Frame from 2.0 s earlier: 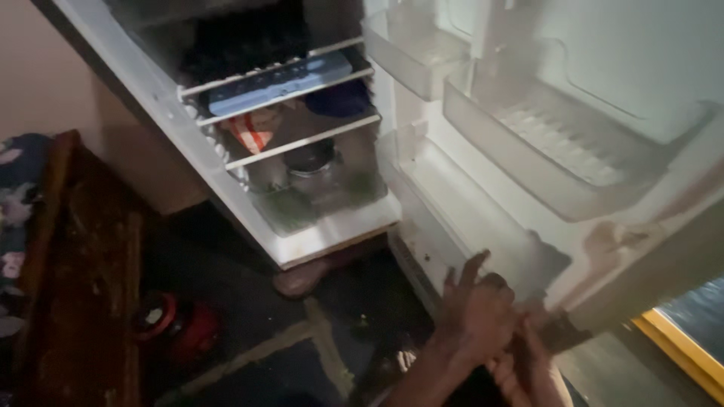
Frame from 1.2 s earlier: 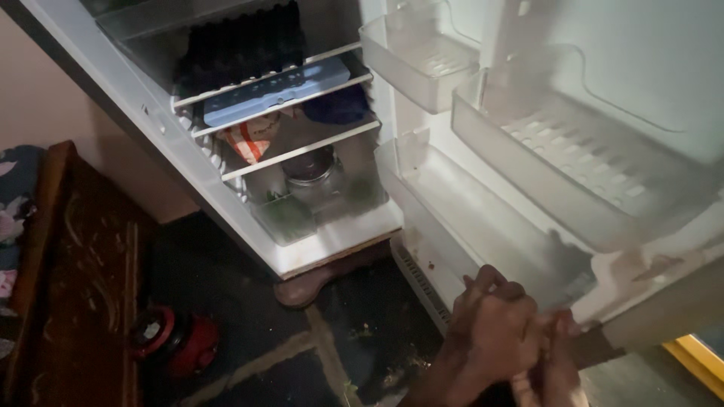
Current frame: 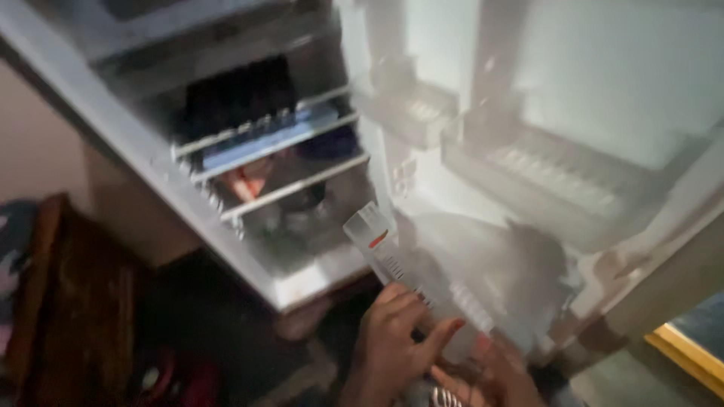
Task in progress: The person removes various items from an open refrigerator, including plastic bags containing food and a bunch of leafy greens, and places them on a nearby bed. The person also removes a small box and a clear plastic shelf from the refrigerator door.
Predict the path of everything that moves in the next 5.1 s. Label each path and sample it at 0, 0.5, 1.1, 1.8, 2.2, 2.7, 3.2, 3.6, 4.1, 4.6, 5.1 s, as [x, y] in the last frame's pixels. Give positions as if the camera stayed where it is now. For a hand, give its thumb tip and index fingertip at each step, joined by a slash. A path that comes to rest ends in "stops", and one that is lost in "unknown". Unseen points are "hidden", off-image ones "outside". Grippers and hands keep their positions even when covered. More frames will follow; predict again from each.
clear plastic fridge door shelf: [436, 288] [425, 314] [413, 326] [387, 324] [386, 316] [380, 318] [359, 317] [347, 319] [331, 318] [306, 326] [219, 328]
left hand: [459, 323]/[429, 320] outside outside/[434, 397] [381, 370]/[359, 324] [392, 375]/[370, 323] [385, 372]/[381, 338] [364, 366]/[365, 366] [348, 369]/[340, 340] [339, 367]/[329, 329] [319, 375]/[306, 331] [259, 343]/[267, 317]
right hand: [469, 342]/[460, 326] [480, 367]/[476, 350] [470, 377]/[469, 357] [463, 402]/[454, 368] [389, 285]/[385, 258] [373, 278]/[363, 261] [374, 355]/[354, 334] [368, 342]/[351, 324] [349, 316]/[340, 300] [372, 376]/[357, 352] [315, 401]/[307, 344]

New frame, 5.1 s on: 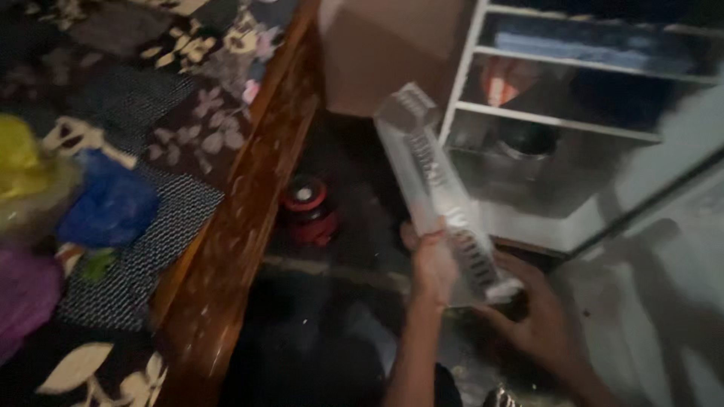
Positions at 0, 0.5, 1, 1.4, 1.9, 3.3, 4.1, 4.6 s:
clear plastic fridge door shelf: [442, 198] [360, 167] [91, 111] outside outside outside stops
left hand: [438, 231]/[448, 214] [365, 228]/[374, 217] [218, 291]/[210, 263] [42, 312]/outside [30, 327]/outside [62, 318]/[53, 298] [219, 270]/[216, 253] [462, 247]/[457, 222]
right hand: [479, 311]/[503, 262] [362, 280]/[382, 218] [199, 325]/[205, 270] [103, 297]/[116, 270] [53, 265]/[38, 283] [116, 310]/[78, 286] [350, 242]/[340, 208] [519, 254]/[530, 220]

